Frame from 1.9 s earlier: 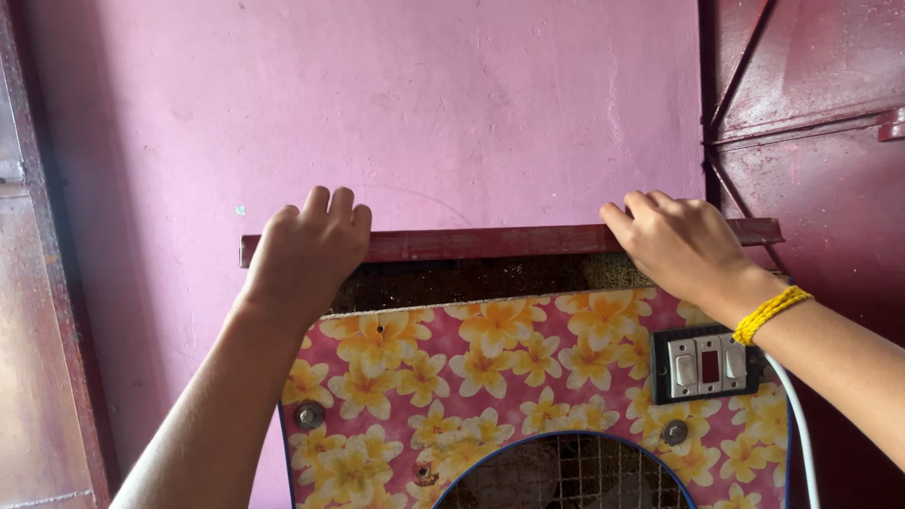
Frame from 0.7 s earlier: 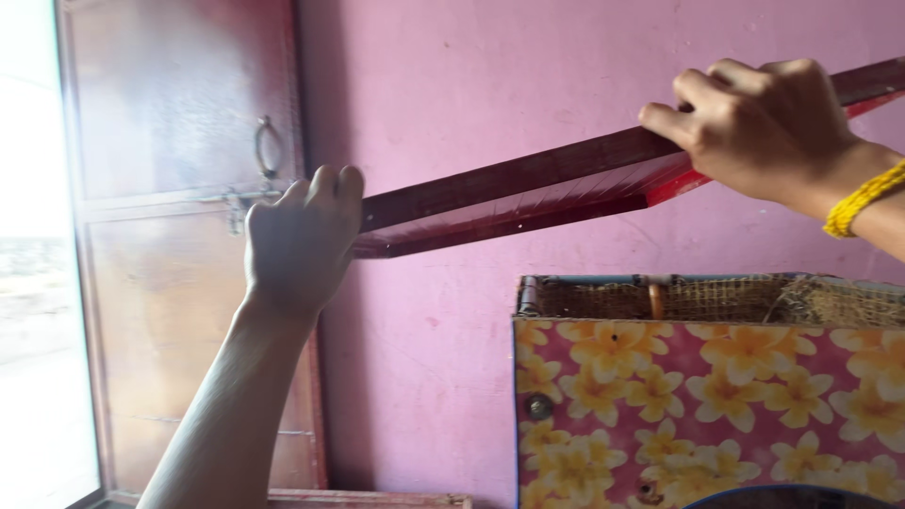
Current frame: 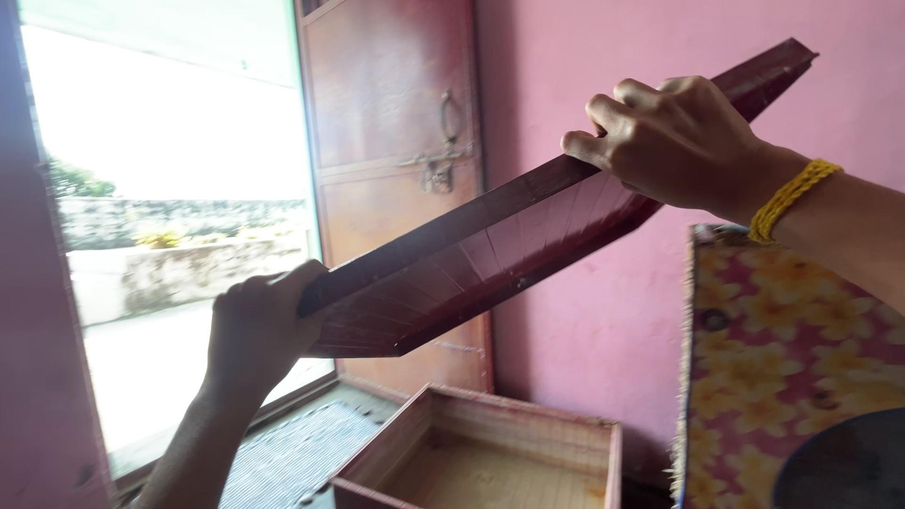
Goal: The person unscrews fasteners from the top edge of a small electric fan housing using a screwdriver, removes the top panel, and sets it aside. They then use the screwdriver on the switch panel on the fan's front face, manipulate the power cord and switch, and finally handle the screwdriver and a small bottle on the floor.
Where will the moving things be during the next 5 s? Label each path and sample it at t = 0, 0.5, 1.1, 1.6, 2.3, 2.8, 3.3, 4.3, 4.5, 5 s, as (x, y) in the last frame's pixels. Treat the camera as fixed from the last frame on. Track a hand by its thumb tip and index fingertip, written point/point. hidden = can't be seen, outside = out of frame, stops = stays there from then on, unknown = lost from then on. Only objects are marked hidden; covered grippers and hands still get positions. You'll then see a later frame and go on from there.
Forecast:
red metal cooler lid: (509, 247) (294, 349) (126, 431) outside outside outside outside outside stops
left hand: (334, 302)/(326, 276) (130, 460)/(117, 443) outside outside outside outside outside outside outside outside
right hand: (611, 131)/(583, 135) (434, 317)/(422, 264) outside/(382, 500) outside outside outside outside outside outside outside

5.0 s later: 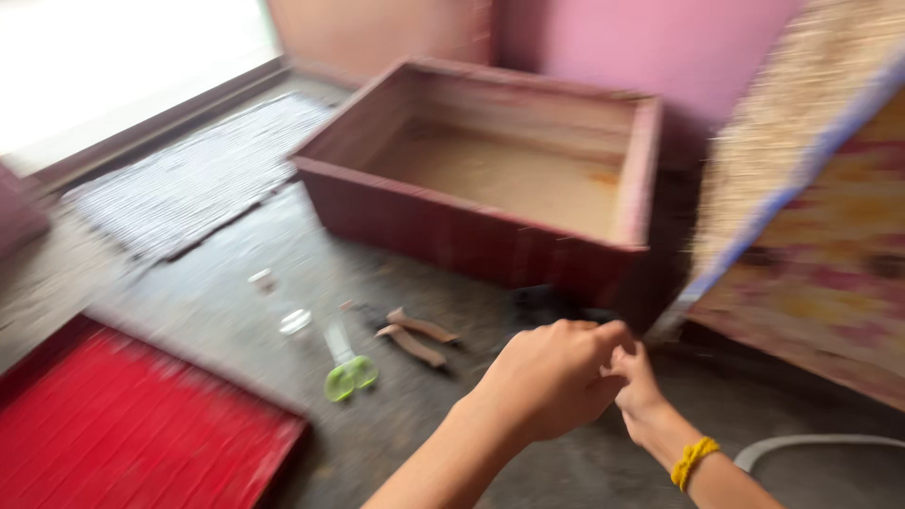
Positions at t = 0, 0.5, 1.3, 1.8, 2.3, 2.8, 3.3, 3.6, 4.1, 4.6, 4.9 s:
left hand: (614, 385)/(617, 352) (842, 486)/(829, 473) outside outside outside outside outside outside unknown
right hand: (584, 347)/(580, 346) outside/(868, 397) outside outside outside outside unknown

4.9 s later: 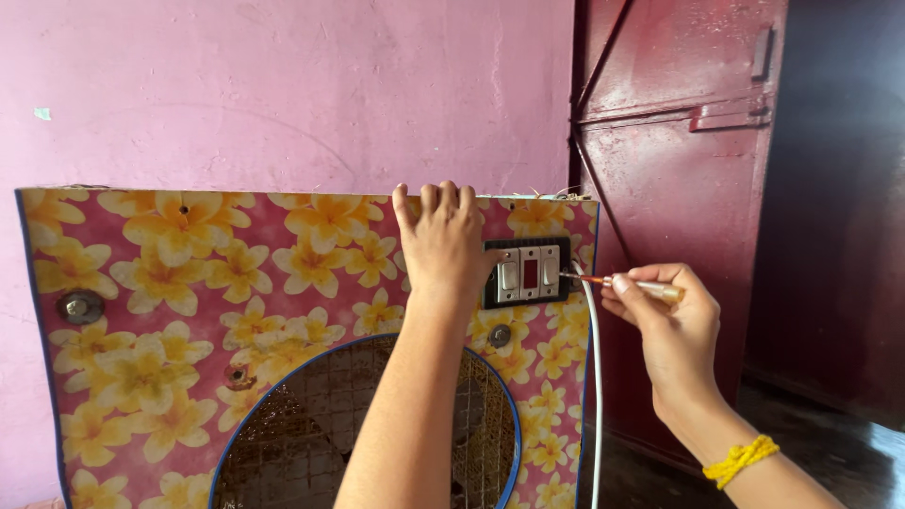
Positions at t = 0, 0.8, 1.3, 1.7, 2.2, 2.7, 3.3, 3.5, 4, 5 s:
amber and red tester screwdriver: (622, 284) (583, 295) (563, 316) (607, 304) (605, 309) (611, 305) (599, 299) (603, 310) (595, 297) (564, 319)
left hand: (504, 266)/(462, 190) (496, 289)/(457, 188) (504, 287)/(458, 188) (510, 268)/(457, 183) (500, 286)/(456, 188) (504, 289)/(457, 190) (504, 274)/(455, 189) stops
right hand: (622, 282)/(629, 282) (596, 293)/(594, 293) (562, 312)/(562, 307) (604, 297)/(605, 298) (605, 301)/(605, 303) (613, 301)/(613, 304) (601, 295)/(603, 298) (602, 299)/(604, 303) (595, 293)/(601, 294) (567, 329)/(576, 321)

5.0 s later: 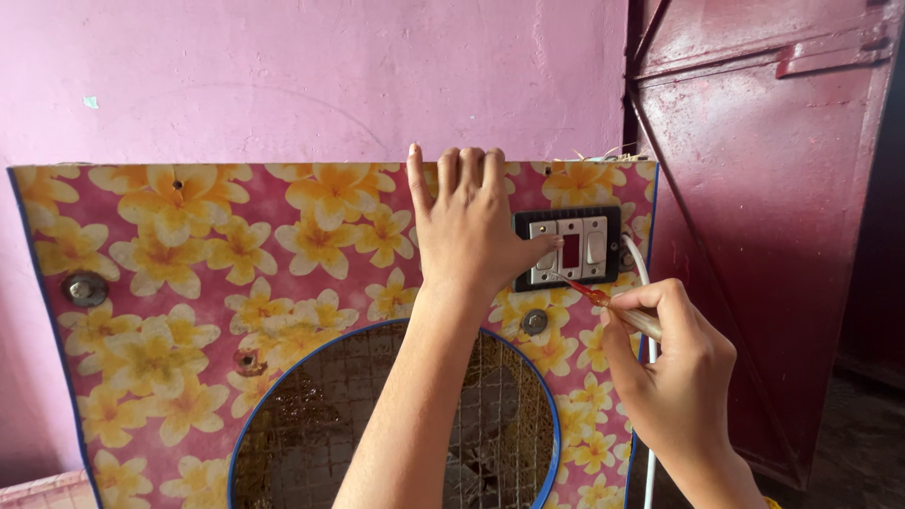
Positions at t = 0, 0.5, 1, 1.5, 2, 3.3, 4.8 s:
amber and red tester screwdriver: (611, 304) (626, 258) (598, 302) (594, 300) (600, 293) (599, 297) (590, 292)
left hand: (546, 253)/(488, 151) (540, 239)/(486, 159) (530, 265)/(488, 153) (529, 261)/(489, 153) (529, 261)/(489, 155) (531, 260)/(487, 153) (536, 259)/(492, 150)
right hand: (615, 315)/(626, 306) (628, 265)/(643, 258) (601, 313)/(616, 307) (595, 314)/(613, 309) (593, 306)/(617, 295) (602, 298)/(636, 297) (588, 287)/(624, 298)

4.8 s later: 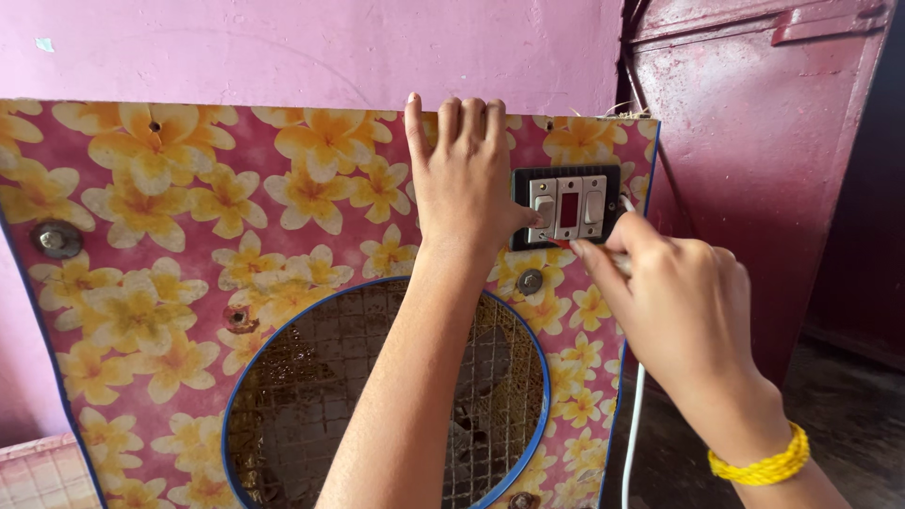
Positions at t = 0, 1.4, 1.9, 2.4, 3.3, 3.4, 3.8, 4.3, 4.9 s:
amber and red tester screwdriver: (587, 252) (593, 264) (587, 266) (587, 260) (602, 265) (600, 263) (590, 252) (596, 264) (653, 252)
left hand: (531, 221)/(490, 105) (524, 224)/(484, 108) (525, 225)/(486, 110) (530, 226)/(488, 109) (545, 324)/(521, 240) (544, 328)/(520, 239) (538, 331)/(518, 235) (546, 329)/(520, 233) (545, 334)/(520, 235)
right hand: (585, 246)/(620, 258) (594, 274)/(617, 274) (592, 275)/(611, 275) (586, 268)/(608, 270) (621, 270)/(648, 276) (614, 267)/(641, 263) (590, 259)/(607, 257) (602, 265)/(628, 272) (653, 243)/(656, 262)

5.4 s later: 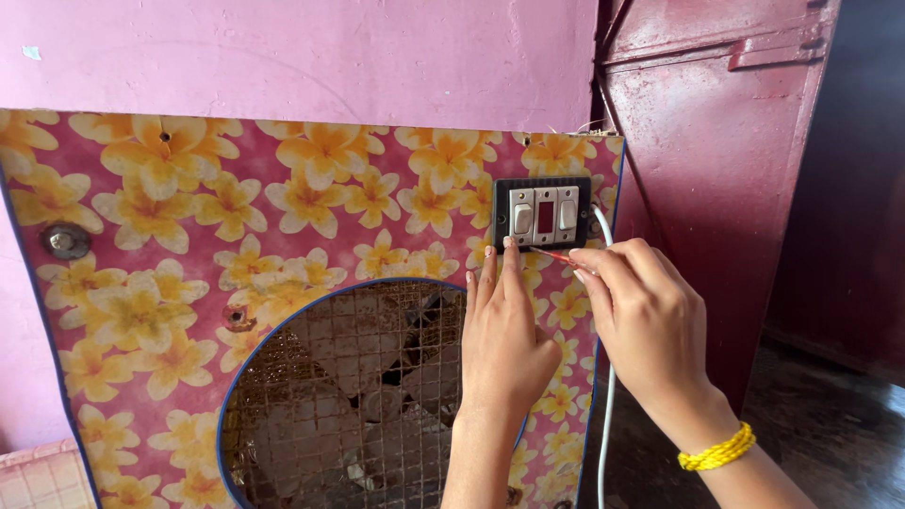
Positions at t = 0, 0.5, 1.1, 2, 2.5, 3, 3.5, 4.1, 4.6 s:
amber and red tester screwdriver: (577, 264) (565, 257) (561, 258) (563, 255) (561, 252) (583, 252) (562, 255) (567, 262) (570, 261)
left hand: (526, 330)/(502, 240) (525, 332)/(504, 243) (528, 329)/(506, 241) (526, 326)/(504, 239) (548, 262)/(579, 254) (545, 246)/(567, 233) (554, 239)/(575, 251) (561, 249)/(581, 250) (565, 242)/(577, 261)
right hand: (580, 268)/(580, 255) (570, 267)/(565, 252) (568, 268)/(563, 255) (562, 255)/(586, 262) (554, 249)/(582, 254) (589, 261)/(595, 243) (569, 253)/(608, 269) (578, 270)/(600, 271) (597, 276)/(611, 272)

